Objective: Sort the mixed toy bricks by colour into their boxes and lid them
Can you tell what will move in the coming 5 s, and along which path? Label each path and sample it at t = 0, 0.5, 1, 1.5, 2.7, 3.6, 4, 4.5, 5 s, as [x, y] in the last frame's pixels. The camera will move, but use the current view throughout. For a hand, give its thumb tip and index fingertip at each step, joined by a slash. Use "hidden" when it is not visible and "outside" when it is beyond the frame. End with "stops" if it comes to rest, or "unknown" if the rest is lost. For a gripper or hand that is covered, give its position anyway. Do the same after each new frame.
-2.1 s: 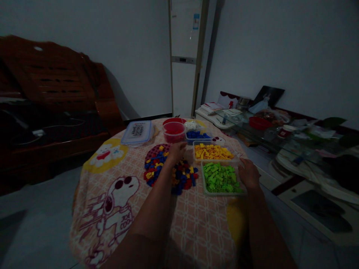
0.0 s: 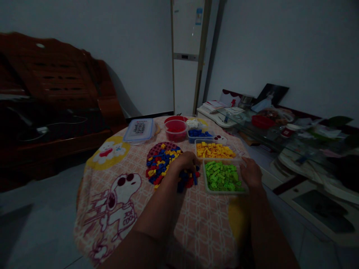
yellow toy brick: hidden hidden hidden hidden hidden hidden [182, 142] [199, 148] hidden
left hand: [193, 171]/[196, 167] [196, 151]/[198, 149] [173, 148]/[175, 145] [172, 155]/[174, 153] [193, 150]/[196, 143] [171, 149]/[173, 150] [184, 144]/[186, 140] [196, 151]/[200, 148] [217, 161]/[215, 156]

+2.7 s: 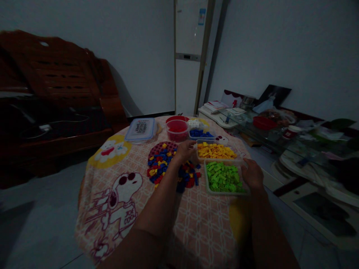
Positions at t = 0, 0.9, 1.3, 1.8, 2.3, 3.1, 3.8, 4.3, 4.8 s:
yellow toy brick: hidden hidden [183, 142] [201, 148] hidden hidden hidden hidden hidden
left hand: [194, 150]/[197, 143] [172, 149]/[174, 149] [185, 144]/[188, 140] [198, 151]/[202, 149] [219, 161]/[217, 156] [179, 153]/[183, 152] [191, 148]/[193, 144] [200, 151]/[204, 145] [187, 157]/[185, 154]

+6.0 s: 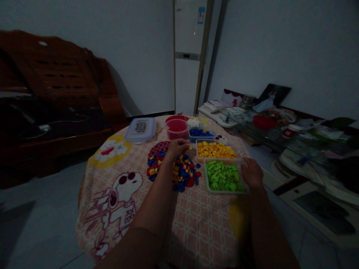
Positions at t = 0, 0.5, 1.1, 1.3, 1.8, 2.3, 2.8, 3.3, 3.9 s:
left hand: [190, 146]/[188, 145] [189, 145]/[191, 141] [177, 155]/[176, 153] [177, 154]/[178, 152] [189, 147]/[191, 147] [197, 148]/[200, 143] unknown

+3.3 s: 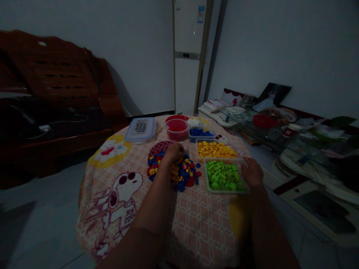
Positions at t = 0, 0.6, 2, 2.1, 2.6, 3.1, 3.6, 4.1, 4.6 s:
left hand: [182, 155]/[184, 154] [200, 150]/[203, 148] [175, 148]/[176, 145] [180, 146]/[182, 145] [206, 153]/[208, 148] [186, 161]/[187, 160] [182, 156]/[186, 156] [200, 152]/[204, 147] [186, 151]/[190, 148]

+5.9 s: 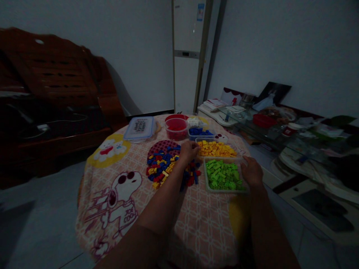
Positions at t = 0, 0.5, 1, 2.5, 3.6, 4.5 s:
left hand: [198, 148]/[199, 148] [176, 149]/[178, 147] [178, 158]/[179, 158] [179, 151]/[181, 150] [177, 157]/[183, 155] [179, 158]/[183, 156]

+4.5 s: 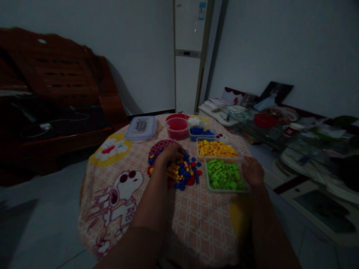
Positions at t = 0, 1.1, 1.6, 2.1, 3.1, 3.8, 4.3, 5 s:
left hand: [180, 157]/[183, 155] [180, 153]/[184, 151] [178, 153]/[181, 152] [191, 143]/[193, 139] unknown

